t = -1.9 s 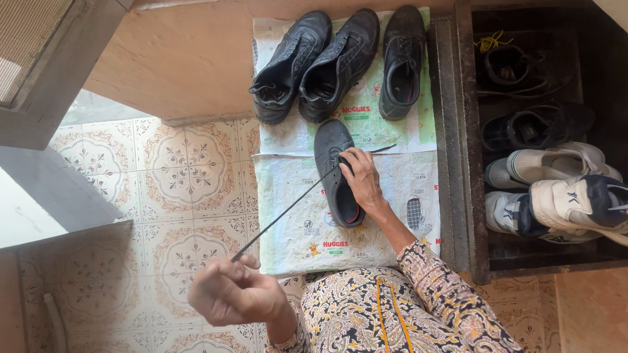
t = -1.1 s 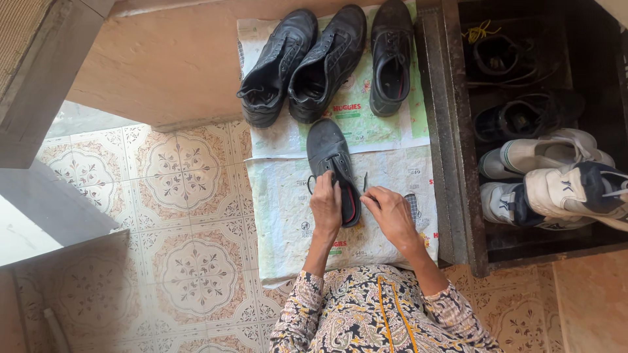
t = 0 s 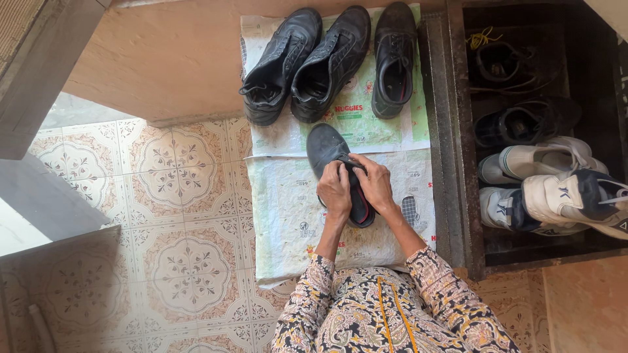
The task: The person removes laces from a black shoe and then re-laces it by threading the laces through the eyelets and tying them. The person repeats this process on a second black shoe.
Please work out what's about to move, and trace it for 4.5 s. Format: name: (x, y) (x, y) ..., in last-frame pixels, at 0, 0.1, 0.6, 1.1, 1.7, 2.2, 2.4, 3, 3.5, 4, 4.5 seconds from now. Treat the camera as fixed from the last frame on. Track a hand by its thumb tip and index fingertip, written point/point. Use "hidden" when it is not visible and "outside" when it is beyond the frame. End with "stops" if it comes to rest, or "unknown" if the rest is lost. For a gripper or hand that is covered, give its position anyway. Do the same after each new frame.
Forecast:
black shoe with red lining: (339, 175) (339, 175) (331, 178) (334, 181) (318, 172) (313, 176) (315, 179) (317, 178) (316, 178) (316, 183) (319, 177)
black shoelace: (344, 167) (344, 166) (338, 171) (343, 166) (351, 174) (324, 187) (324, 188) (327, 187) (320, 189) (323, 190) (329, 183)
left hand: (341, 165)/(340, 164) (340, 164)/(340, 164) (334, 172)/(332, 170) (341, 197)/(329, 172) (301, 191)/(300, 180) (316, 186)/(315, 182) (319, 179)/(319, 181) (321, 173)/(318, 166) (301, 213)/(303, 211) (287, 219)/(280, 203) (319, 186)/(318, 183)
right hand: (356, 168)/(353, 153) (355, 169)/(352, 154) (342, 179)/(344, 161) (358, 155)/(357, 154) (393, 146)/(391, 135) (320, 163)/(316, 159) (317, 167)/(313, 164) (315, 168)/(311, 160) (321, 144)/(320, 160) (322, 178)/(325, 163) (330, 195)/(339, 175)

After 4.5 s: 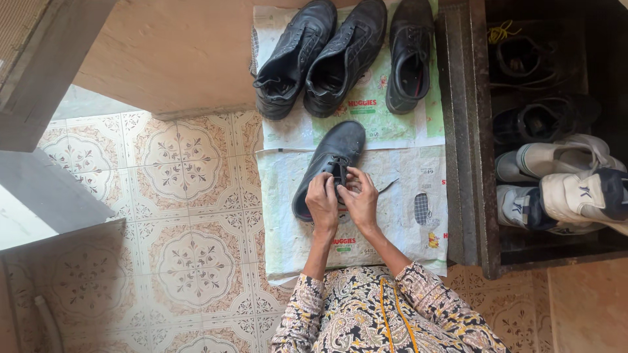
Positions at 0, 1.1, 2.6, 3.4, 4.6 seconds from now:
left hand: (329, 179)/(329, 176) (337, 182)/(338, 181) (337, 182)/(336, 176) (325, 206)/(325, 196) (322, 178)/(325, 179)
right hand: (340, 188)/(349, 169) (342, 190)/(347, 169) (344, 190)/(345, 172) (463, 148)/(460, 147) (331, 162)/(331, 156)

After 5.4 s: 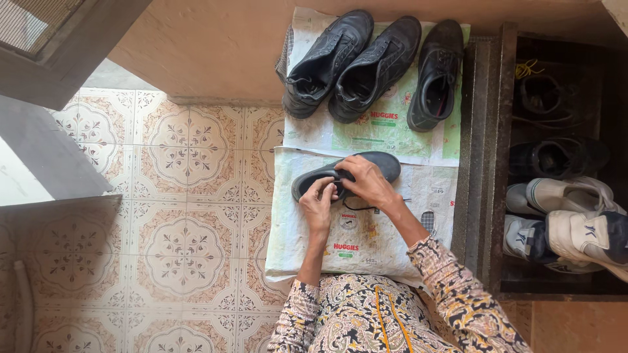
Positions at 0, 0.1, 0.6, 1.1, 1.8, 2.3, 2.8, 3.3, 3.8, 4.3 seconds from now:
black shoe with red lining: (345, 177) (344, 177) (340, 180) (338, 183) (371, 178) (389, 188) stops
black shoelace: (344, 190) (344, 191) (343, 183) (340, 176) (371, 174) (380, 178) (401, 171) (392, 182) (402, 179) (399, 187)
left hand: (332, 183)/(331, 176) (332, 180)/(332, 177) (332, 174)/(329, 170) (329, 181)/(324, 173) (357, 180)/(353, 175) (356, 171)/(359, 169) (397, 194)/(401, 190) (395, 179)/(391, 175) (393, 192)/(413, 179) (391, 196)/(412, 189)
right hand: (342, 178)/(339, 165) (341, 173)/(337, 163) (338, 168)/(333, 159) (349, 147)/(344, 147) (401, 188)/(401, 180) (409, 193)/(410, 202) (399, 182)/(403, 178) (389, 192)/(387, 189) (403, 187)/(394, 187) (403, 182)/(396, 182)

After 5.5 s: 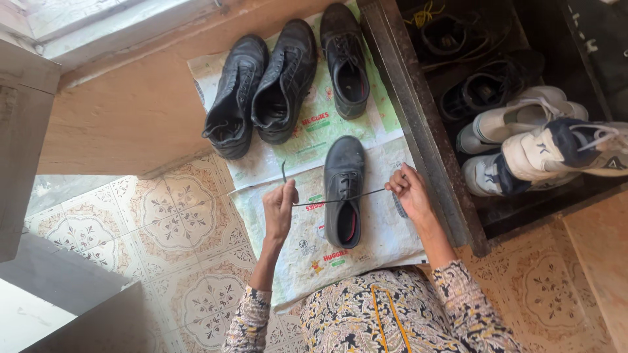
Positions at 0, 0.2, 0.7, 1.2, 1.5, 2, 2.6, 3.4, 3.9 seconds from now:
black shoelace: (344, 196) (347, 192) (346, 185) (348, 183) (346, 181) (346, 181) (345, 189) (348, 184) (350, 179)
left hand: (292, 182)/(296, 201) (323, 201)/(315, 190) (337, 185)/(338, 176) (346, 191)/(348, 187) (341, 194)/(337, 186) (344, 190)/(344, 191) (342, 198)/(344, 188) (347, 204)/(347, 199) (345, 212)/(333, 195)
right hand: (404, 164)/(407, 181) (404, 161)/(404, 179) (358, 200)/(348, 200) (362, 191)/(350, 186) (362, 183)/(363, 179) (354, 183)/(348, 173) (350, 198)/(352, 192) (358, 182)/(353, 179) (373, 189)/(371, 168)

